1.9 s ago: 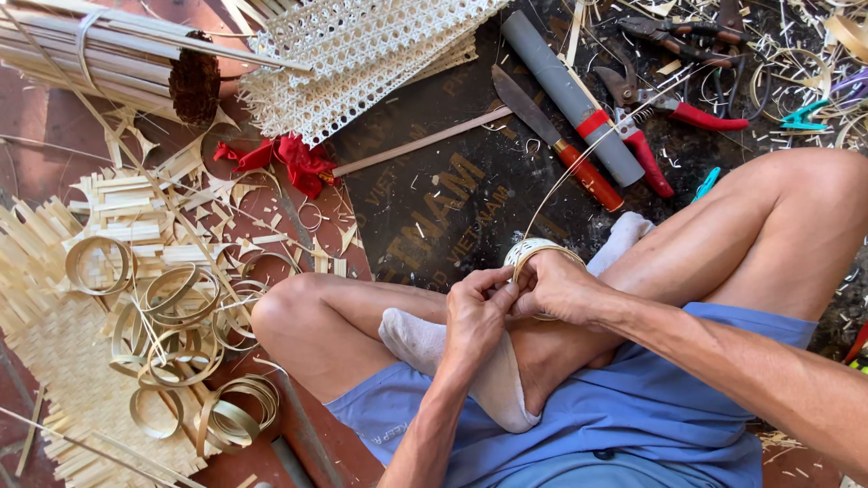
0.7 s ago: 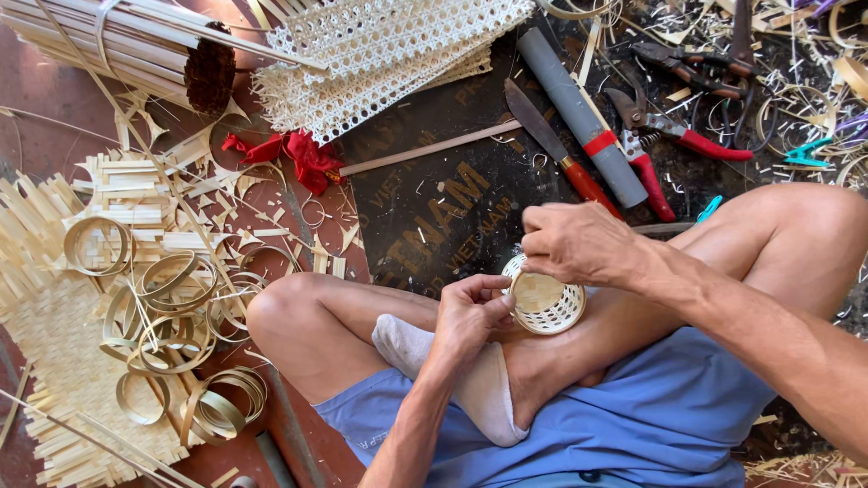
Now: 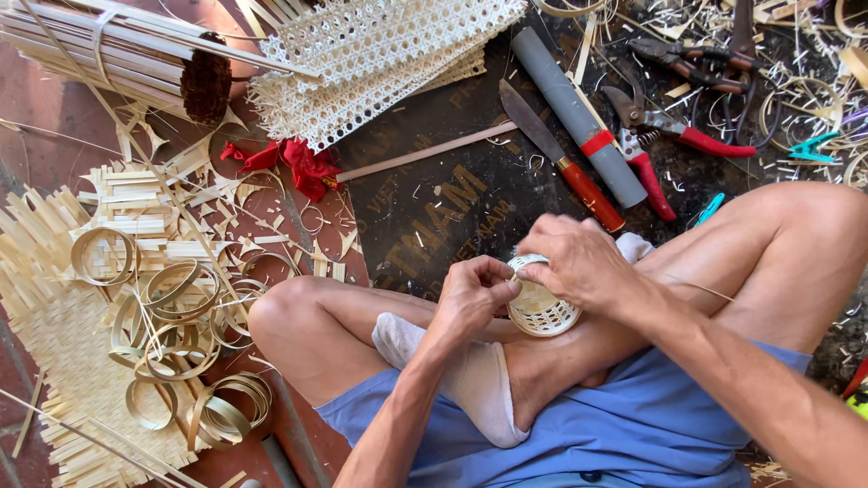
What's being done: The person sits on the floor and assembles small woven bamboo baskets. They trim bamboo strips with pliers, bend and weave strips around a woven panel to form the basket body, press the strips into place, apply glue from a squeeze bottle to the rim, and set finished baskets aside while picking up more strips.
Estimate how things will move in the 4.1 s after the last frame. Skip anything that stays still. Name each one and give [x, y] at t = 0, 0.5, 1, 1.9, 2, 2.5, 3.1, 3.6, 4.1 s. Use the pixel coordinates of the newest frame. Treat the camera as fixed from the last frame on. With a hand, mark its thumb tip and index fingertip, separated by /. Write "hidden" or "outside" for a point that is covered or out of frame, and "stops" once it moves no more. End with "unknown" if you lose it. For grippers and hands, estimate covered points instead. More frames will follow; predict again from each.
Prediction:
small woven bamboo basket: [542, 301] [527, 285] [529, 284] [530, 302] [528, 305] [537, 304] [539, 294] [542, 298] [545, 302]
thin bamboo binding strip: [665, 277] [597, 198] [589, 187] [649, 280] [644, 287] [663, 220] [644, 187] [636, 181] [653, 229]
left hand: [519, 283]/[515, 279] [511, 307]/[509, 296] [512, 303]/[510, 294] [506, 305]/[498, 301] [503, 300]/[498, 299] [509, 290]/[507, 290] [503, 276]/[503, 278] [503, 275]/[505, 279] [510, 275]/[511, 279]
right hand: [519, 274]/[521, 259] [504, 285]/[501, 281] [500, 280]/[497, 280] [524, 280]/[528, 273] [521, 280]/[528, 275] [549, 256]/[548, 256] [538, 230]/[544, 232] [531, 240]/[534, 239] [536, 259]/[544, 258]

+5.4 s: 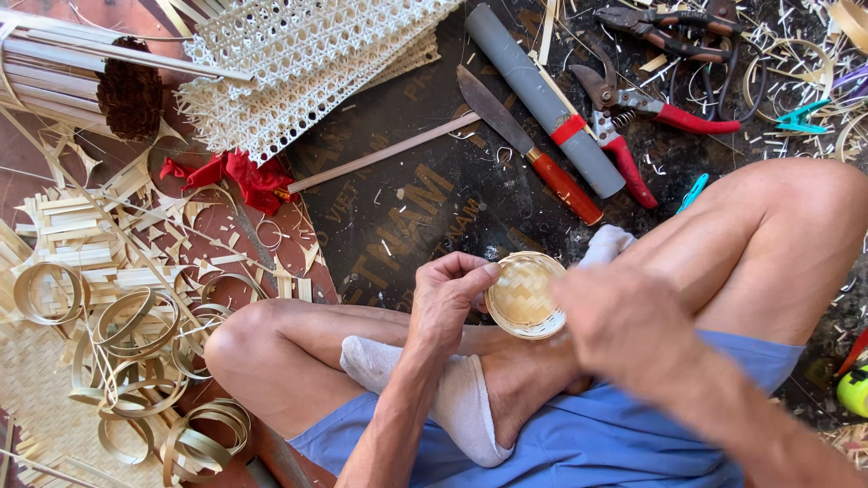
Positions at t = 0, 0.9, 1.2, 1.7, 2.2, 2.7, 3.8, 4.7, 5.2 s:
small woven bamboo basket: [526, 294] [545, 305] [539, 306] [538, 298] [541, 309] [508, 262] [484, 221] [504, 237] [502, 244]
thin bamboo binding strip: hidden [537, 322] [512, 349] hidden hidden hidden hidden hidden hidden
left hand: [496, 268]/[494, 272] [516, 291]/[512, 291] [502, 294]/[501, 293] [505, 287]/[502, 286] [511, 295]/[503, 294] [470, 252]/[472, 254] [463, 243]/[448, 214] [478, 240]/[471, 218] [475, 249]/[465, 223]
right hand: [561, 307]/[554, 298] [571, 405]/[572, 388] [537, 415]/[536, 399] [564, 253]/[553, 225] [528, 291]/[534, 280] [516, 235]/[511, 214] [510, 230]/[519, 211] [498, 215]/[506, 209] [503, 205]/[503, 202]

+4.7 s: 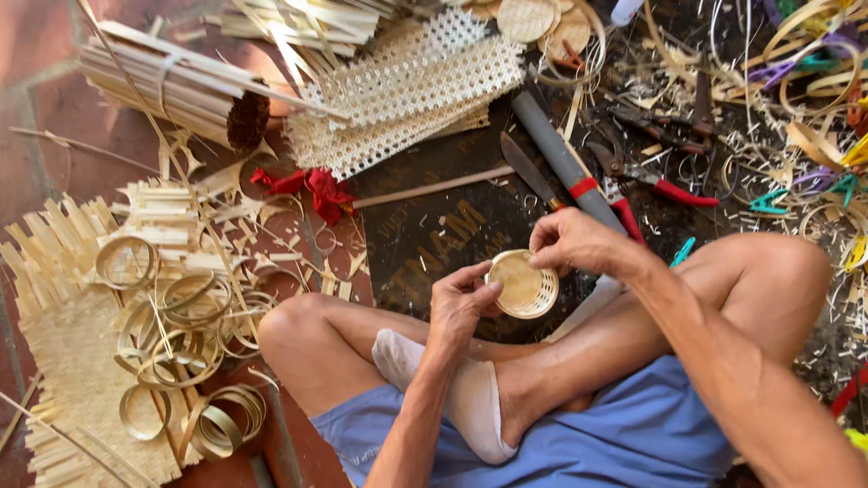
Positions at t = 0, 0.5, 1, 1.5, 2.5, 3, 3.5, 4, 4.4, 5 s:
small woven bamboo basket: [522, 283] [521, 289] [519, 289] [519, 269] [512, 306] [520, 312] [520, 311] [492, 297] [482, 278] [479, 268]
glue squeeze bottle with red cap: [625, 9] [625, 9] [625, 9] [625, 9] [625, 9] [625, 9] [625, 9] [625, 9] [625, 9] outside
left hand: [499, 284]/[494, 265] [497, 290]/[489, 268] [494, 290]/[491, 266] [507, 306]/[478, 259] [517, 317]/[508, 276] [525, 334]/[513, 280] [525, 346]/[516, 275] [520, 329]/[449, 251] [515, 310]/[433, 235] [527, 306]/[461, 214]
right hand: [521, 263]/[528, 259] [526, 255]/[525, 253] [526, 256]/[526, 259] [553, 261]/[545, 255] [533, 310]/[526, 276] [526, 299]/[533, 292] [547, 305]/[545, 271] [621, 211]/[613, 185] [630, 40]/[668, 11] outside

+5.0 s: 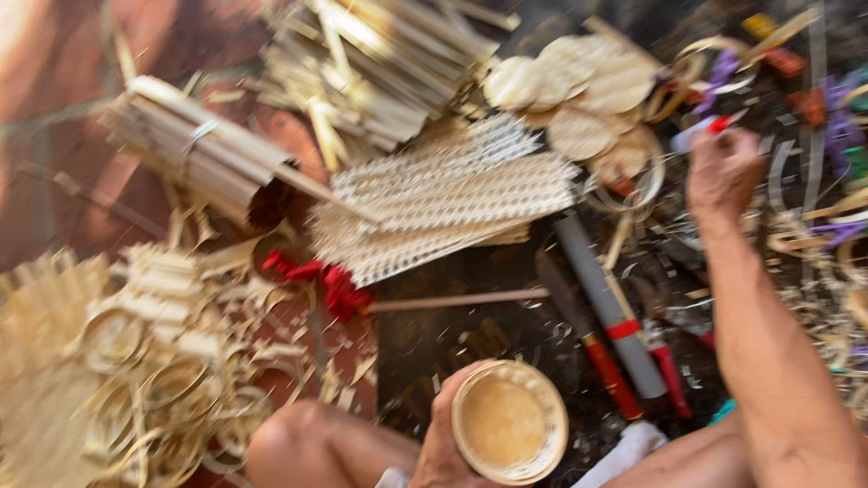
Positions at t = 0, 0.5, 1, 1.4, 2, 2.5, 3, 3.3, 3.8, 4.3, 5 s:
small woven bamboo basket: [510, 422] [530, 417] outside outside outside outside outside outside outside outside outside
glue squeeze bottle with red cap: [700, 134] [734, 123] outside outside outside outside outside outside outside outside outside
left hand: [558, 469]/[498, 362] outside/[510, 381] outside outside outside outside outside outside outside outside outside
right hand: [692, 113]/[717, 115] [719, 108]/[733, 101] outside/[670, 468] outside/[667, 484] outside outside outside outside outside outside outside

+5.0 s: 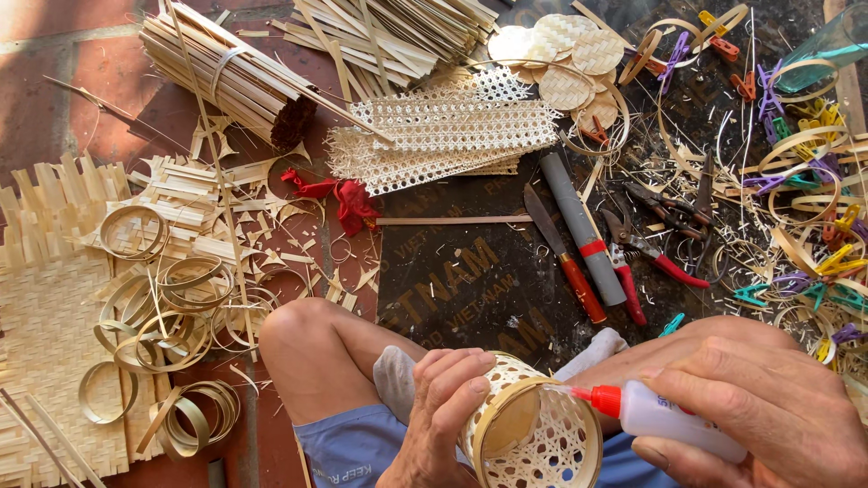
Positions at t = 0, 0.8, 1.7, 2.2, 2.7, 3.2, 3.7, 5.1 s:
small woven bamboo basket: [530, 427] [529, 427] [550, 430] [537, 426] [532, 441] [536, 448] [474, 337] [472, 358]
glue squeeze bottle with red cap: [667, 418] [567, 482] outside [578, 470] [544, 424] [530, 416] [575, 404] [578, 375]
left hand: [528, 440]/[477, 378] [515, 436]/[477, 408] [531, 444]/[515, 411] [530, 435]/[489, 375] [537, 465]/[498, 363] outside/[516, 374] [415, 359]/[493, 326] [422, 374]/[480, 339]
right hand: [643, 442]/[659, 372] outside/[601, 466] [611, 485]/[606, 441] outside/[614, 467] [601, 474]/[575, 432] [586, 482]/[574, 439] [584, 432]/[580, 375] [582, 391]/[599, 359]

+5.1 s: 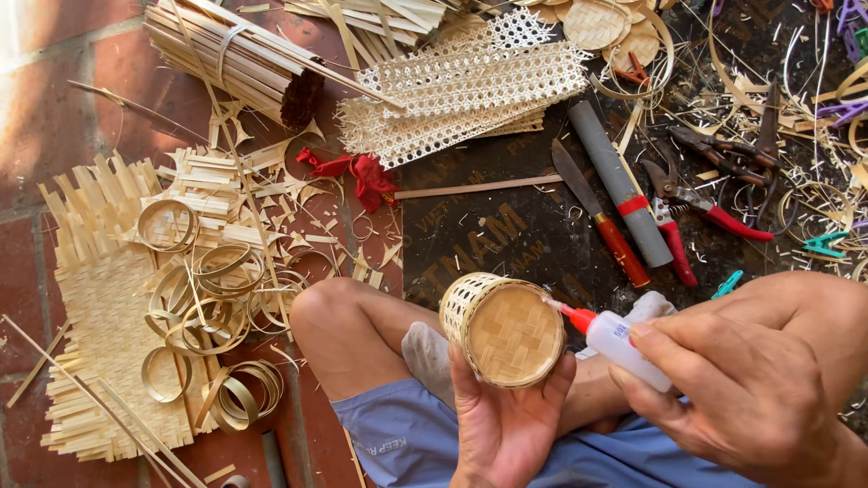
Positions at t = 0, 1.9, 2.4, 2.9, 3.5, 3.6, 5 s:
small woven bamboo basket: [502, 329] outside hidden hidden hidden hidden hidden
glue squeeze bottle with red cap: [620, 346] hidden [858, 107] [764, 45] [805, 38] stops
open-weave cane panel: [468, 95] [468, 95] [468, 95] [468, 95] [468, 95] [469, 111] [492, 291]
dark metal scissors: [766, 152] [766, 152] [766, 152] [766, 152] [766, 152] [766, 152] [715, 370]
left hand: [449, 348]/[510, 308] outside [308, 328]/[279, 320] [264, 367]/[242, 360] [482, 105]/[463, 47] [534, 116]/[514, 21] [586, 264]/[617, 229]

